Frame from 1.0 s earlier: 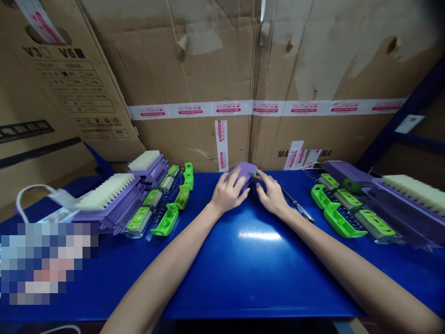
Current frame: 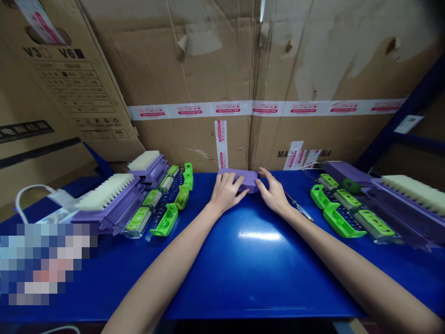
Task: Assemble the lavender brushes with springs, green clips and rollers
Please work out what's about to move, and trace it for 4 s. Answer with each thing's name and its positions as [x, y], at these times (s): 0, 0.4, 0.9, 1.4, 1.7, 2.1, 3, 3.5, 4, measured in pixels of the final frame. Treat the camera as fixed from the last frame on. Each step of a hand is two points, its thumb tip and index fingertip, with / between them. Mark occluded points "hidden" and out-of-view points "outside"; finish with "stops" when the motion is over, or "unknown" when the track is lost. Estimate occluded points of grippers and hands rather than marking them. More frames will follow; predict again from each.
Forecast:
left hand: [247, 189]/[242, 177] [245, 187]/[241, 175] [244, 186]/[240, 175] [243, 185]/[237, 174] [243, 184]/[237, 173] [242, 184]/[237, 173] [242, 184]/[237, 173] [242, 183]/[234, 174] [236, 181]/[237, 172]
right hand: [257, 180]/[258, 168] [254, 186]/[251, 172] [254, 187]/[250, 173] [264, 175]/[260, 165] [280, 168]/[279, 163] [307, 167]/[310, 166] [304, 175]/[307, 173] [306, 176]/[303, 171] [300, 170]/[294, 168]

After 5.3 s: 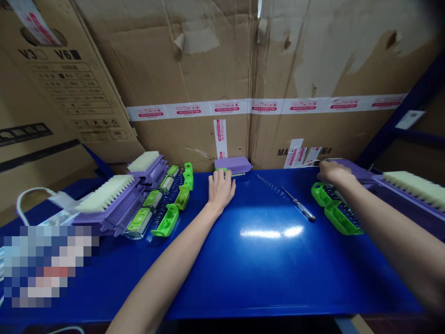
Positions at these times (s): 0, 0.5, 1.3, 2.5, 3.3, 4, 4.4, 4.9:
metal coil spring: [271, 186] hidden hidden [269, 174] [269, 175] stops
flat green clip: hidden [262, 175] [245, 187] [249, 194] [243, 184] stops
white roller in clear case: hidden [261, 180] [247, 185] [250, 178] stops
left hand: [233, 180]/[229, 174] [243, 186]/[241, 175] [246, 190]/[244, 183] [247, 195]/[249, 190] [245, 189]/[244, 182] [245, 187]/[242, 187] [245, 188]/[243, 186] [249, 192]/[248, 188]

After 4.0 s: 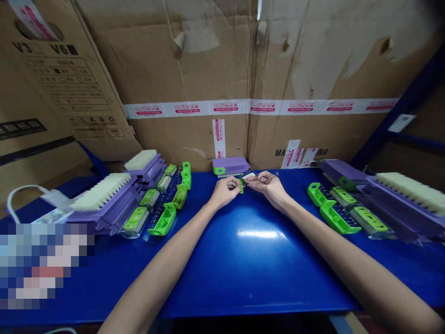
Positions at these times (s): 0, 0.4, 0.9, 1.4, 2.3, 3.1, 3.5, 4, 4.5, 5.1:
metal coil spring: [268, 176] [265, 179] [267, 177] [270, 181] [262, 187] [261, 185] [257, 189] [257, 189] [255, 185] [259, 188]
left hand: [243, 187]/[240, 186] [242, 187]/[240, 185] [247, 191]/[246, 187] [248, 190]/[245, 189] [244, 188]/[244, 175] [243, 188]/[244, 177] [243, 188]/[246, 178] stops
right hand: [251, 185]/[260, 179] [246, 188]/[251, 182] [248, 180]/[254, 181] [253, 181]/[256, 182] [244, 190]/[244, 184] [243, 190]/[244, 184] [244, 191]/[242, 186] [243, 191]/[242, 186] [243, 191]/[240, 190] [245, 190]/[245, 186]

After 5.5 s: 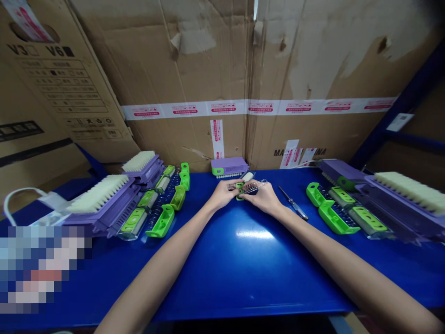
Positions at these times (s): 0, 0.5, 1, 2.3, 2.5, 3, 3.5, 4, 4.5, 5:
metal coil spring: [252, 186] [253, 187] [253, 188] [252, 196] [249, 191] [250, 194] [254, 196] [248, 188] [251, 189] [254, 192]
left hand: [244, 190]/[245, 181] [246, 189]/[245, 181] [245, 192]/[246, 180] [242, 194]/[253, 183] [242, 195]/[252, 183] [244, 194]/[253, 185] [243, 198]/[251, 187] [243, 197]/[250, 181] [242, 197]/[247, 179] [245, 196]/[245, 179]

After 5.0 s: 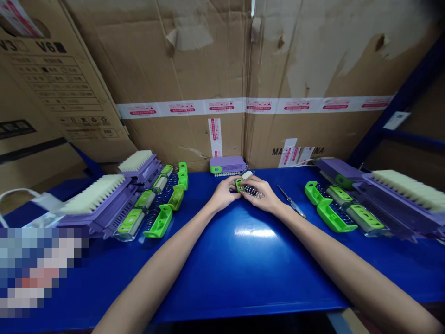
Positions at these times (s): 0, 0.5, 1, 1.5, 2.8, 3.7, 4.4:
metal coil spring: [252, 191] [258, 186] [259, 183] [252, 172] hidden [262, 172] [263, 170]
flat green clip: [239, 186] [239, 184] [238, 183] [238, 185] [252, 177] [277, 170] [279, 168]
left hand: [243, 195]/[243, 178] [243, 192]/[239, 178] [243, 189]/[237, 178] [246, 192]/[239, 183] [223, 181]/[220, 164] [221, 181]/[214, 168] [225, 182]/[217, 168]
right hand: [243, 192]/[237, 185] [241, 188]/[240, 185] [239, 185]/[240, 186] [240, 182]/[243, 179] [249, 174]/[251, 174] [273, 165]/[272, 171] [275, 163]/[275, 170]

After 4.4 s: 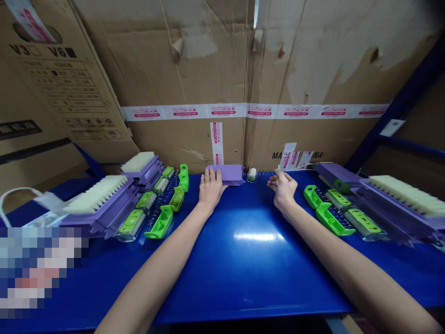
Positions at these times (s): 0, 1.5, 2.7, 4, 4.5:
flat green clip: [279, 172] [250, 179] [251, 175] [252, 179] hidden
left hand: [226, 185]/[218, 170] [231, 188]/[228, 170] [229, 186]/[226, 170] [230, 187]/[226, 169] [234, 184]/[223, 166]
right hand: [275, 167]/[274, 173] [249, 179]/[247, 176] [250, 180]/[253, 178] [256, 178]/[251, 176] [262, 179]/[258, 175]

